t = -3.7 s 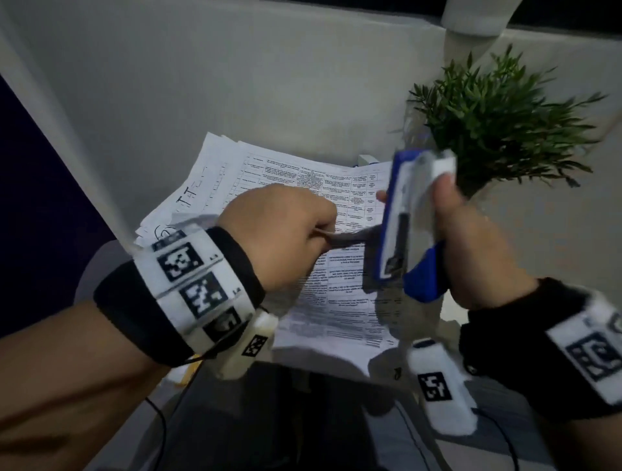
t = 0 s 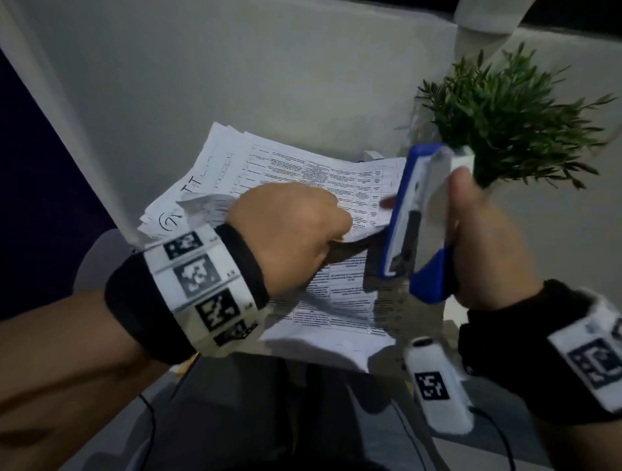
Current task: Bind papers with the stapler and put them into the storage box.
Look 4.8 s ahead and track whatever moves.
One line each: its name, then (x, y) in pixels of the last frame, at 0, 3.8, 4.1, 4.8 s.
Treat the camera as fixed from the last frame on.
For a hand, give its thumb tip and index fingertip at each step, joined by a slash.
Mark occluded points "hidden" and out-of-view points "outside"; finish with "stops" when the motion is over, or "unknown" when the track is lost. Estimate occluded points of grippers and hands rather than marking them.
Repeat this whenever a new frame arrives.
blue and white stapler: (426, 221) (254, 194) stops
printed paper sheets: (330, 296) (122, 321) (126, 317) (139, 345)
left hand: (318, 234)/(319, 246) (101, 316)/(101, 334) (104, 319)/(83, 311) (112, 328)/(109, 318)
right hand: (473, 160)/(392, 178) (276, 159)/(239, 165) (276, 159)/(241, 165) (275, 158)/(236, 162)

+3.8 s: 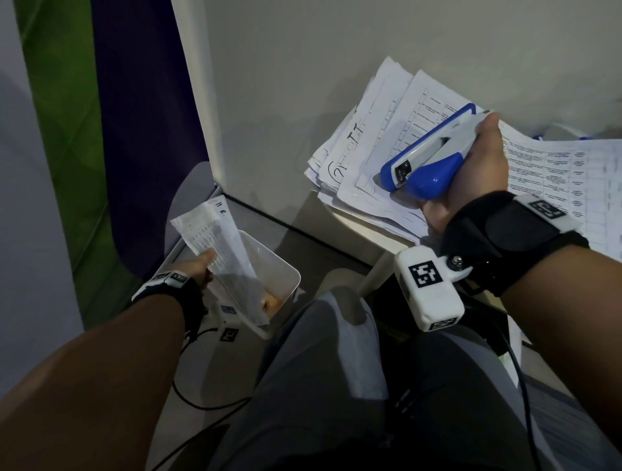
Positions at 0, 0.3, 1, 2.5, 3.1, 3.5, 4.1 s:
blue and white stapler: (433, 155) (433, 155) (432, 154) (561, 229) outside outside outside
printed paper sheets: (225, 257) (228, 254) (238, 284) (313, 320) (313, 320) hidden hidden
printed paper sheets: (525, 170) (525, 170) (525, 170) (505, 167) (550, 189) (484, 268) (480, 303)
left hand: (212, 248)/(210, 266) (214, 252)/(194, 239) (222, 263)/(217, 252) (423, 142)/(415, 126) (482, 32)/(480, 44) (425, 143)/(422, 117) (529, 195)/(497, 199)
right hand: (489, 115)/(424, 115) (488, 115)/(424, 115) (489, 113)/(424, 111) outside/(559, 187) outside outside/(614, 171) unknown

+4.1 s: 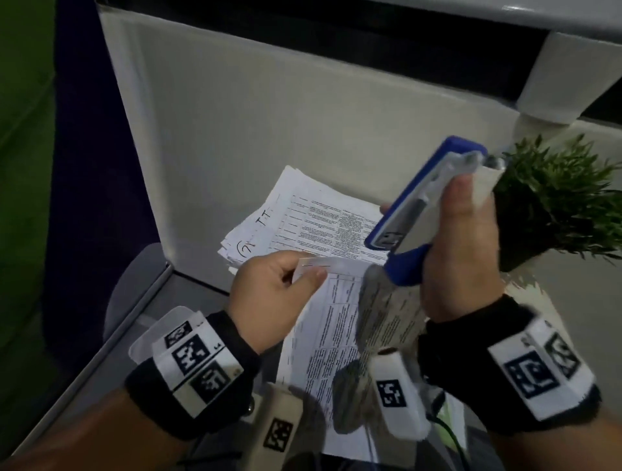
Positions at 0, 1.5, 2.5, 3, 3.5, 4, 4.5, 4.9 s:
blue and white stapler: (428, 209) (424, 206) (430, 222) (399, 222) (374, 222) (421, 252) (420, 275) (406, 215)
left hand: (331, 263)/(330, 266) (317, 278)/(306, 260) (329, 263)/(333, 266) (347, 282)/(334, 263) (366, 307)/(355, 276) (334, 278)/(326, 266) (332, 286)/(304, 288) (330, 277)/(307, 284)
right hand: (471, 166)/(423, 163) (480, 156)/(416, 162) (488, 183)/(431, 164) unknown

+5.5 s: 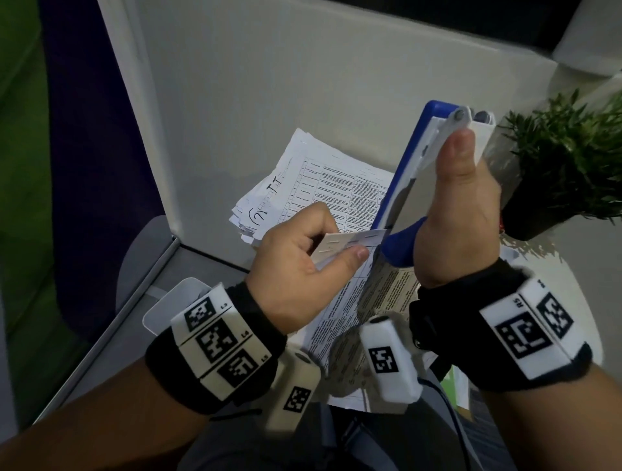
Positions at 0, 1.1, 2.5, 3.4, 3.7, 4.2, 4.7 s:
blue and white stapler: (420, 180) (446, 246) (420, 182) (439, 237) (438, 239) (387, 200) (327, 205)
printed paper sheets: (362, 301) (355, 313) (359, 306) (354, 316) (350, 316) (240, 213) (120, 202)
left hand: (364, 244)/(332, 251) (324, 243)/(347, 258) (368, 241)/(372, 223) (335, 260)/(355, 262) (330, 260)/(349, 263) (136, 116)/(141, 98) (3, 151)/(18, 142)
right hand: (458, 137)/(427, 176) (490, 204)/(422, 205) (450, 131)/(408, 163) (492, 204)/(417, 198) (486, 204)/(412, 205) (422, 159)/(376, 165) (352, 174)/(321, 178)

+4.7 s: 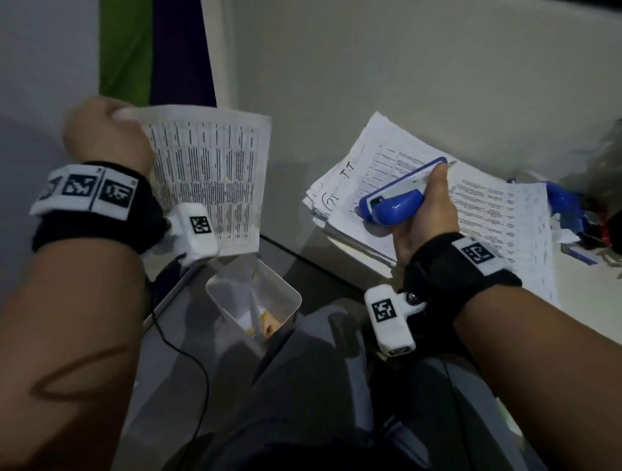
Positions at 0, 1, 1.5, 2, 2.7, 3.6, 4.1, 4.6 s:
blue and white stapler: (403, 194) (402, 196) (403, 195) (404, 196) (511, 250) outside (565, 241) (586, 236)
printed paper sheets: (206, 175) (222, 270) (223, 265) (240, 286) hidden hidden hidden hidden
printed paper sheets: (466, 204) (466, 204) (466, 204) (466, 204) (472, 204) outside (509, 226) (481, 245)
left hand: (124, 120)/(134, 114) (188, 255)/(178, 250) (194, 251)/(180, 241) (230, 249)/(222, 249) (373, 224)/(343, 209) (346, 142)/(341, 131) (337, 190)/(338, 184) (360, 228)/(342, 204)
right hand: (437, 164)/(401, 166) (439, 165)/(396, 166) (440, 166)/(400, 165) (439, 167)/(400, 166) (571, 231)/(511, 206) outside (590, 174)/(536, 209) outside/(558, 194)

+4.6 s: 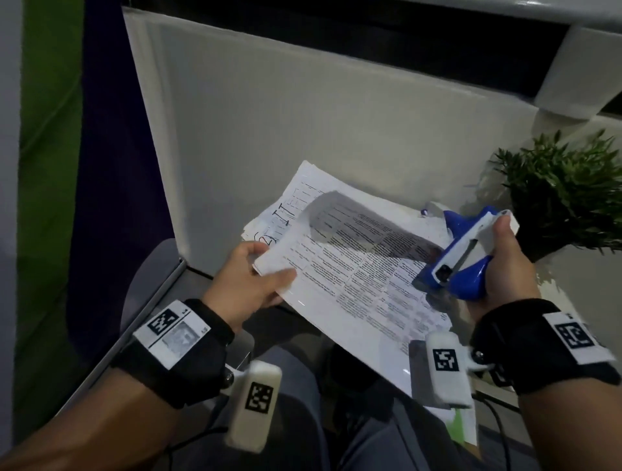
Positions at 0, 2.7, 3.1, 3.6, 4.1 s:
blue and white stapler: (468, 255) (381, 194) (382, 202) (365, 213) (444, 216)
printed paper sheets: (364, 277) (343, 319) (349, 318) (340, 325) (345, 319)
left hand: (291, 266)/(273, 245) (324, 258)/(319, 261) (348, 280)/(333, 257) (341, 285)/(334, 241) (294, 263)/(307, 267)
right hand: (501, 202)/(448, 223) (427, 139)/(397, 153) (405, 169)/(384, 172) (383, 172)/(360, 184) (497, 178)/(467, 164)

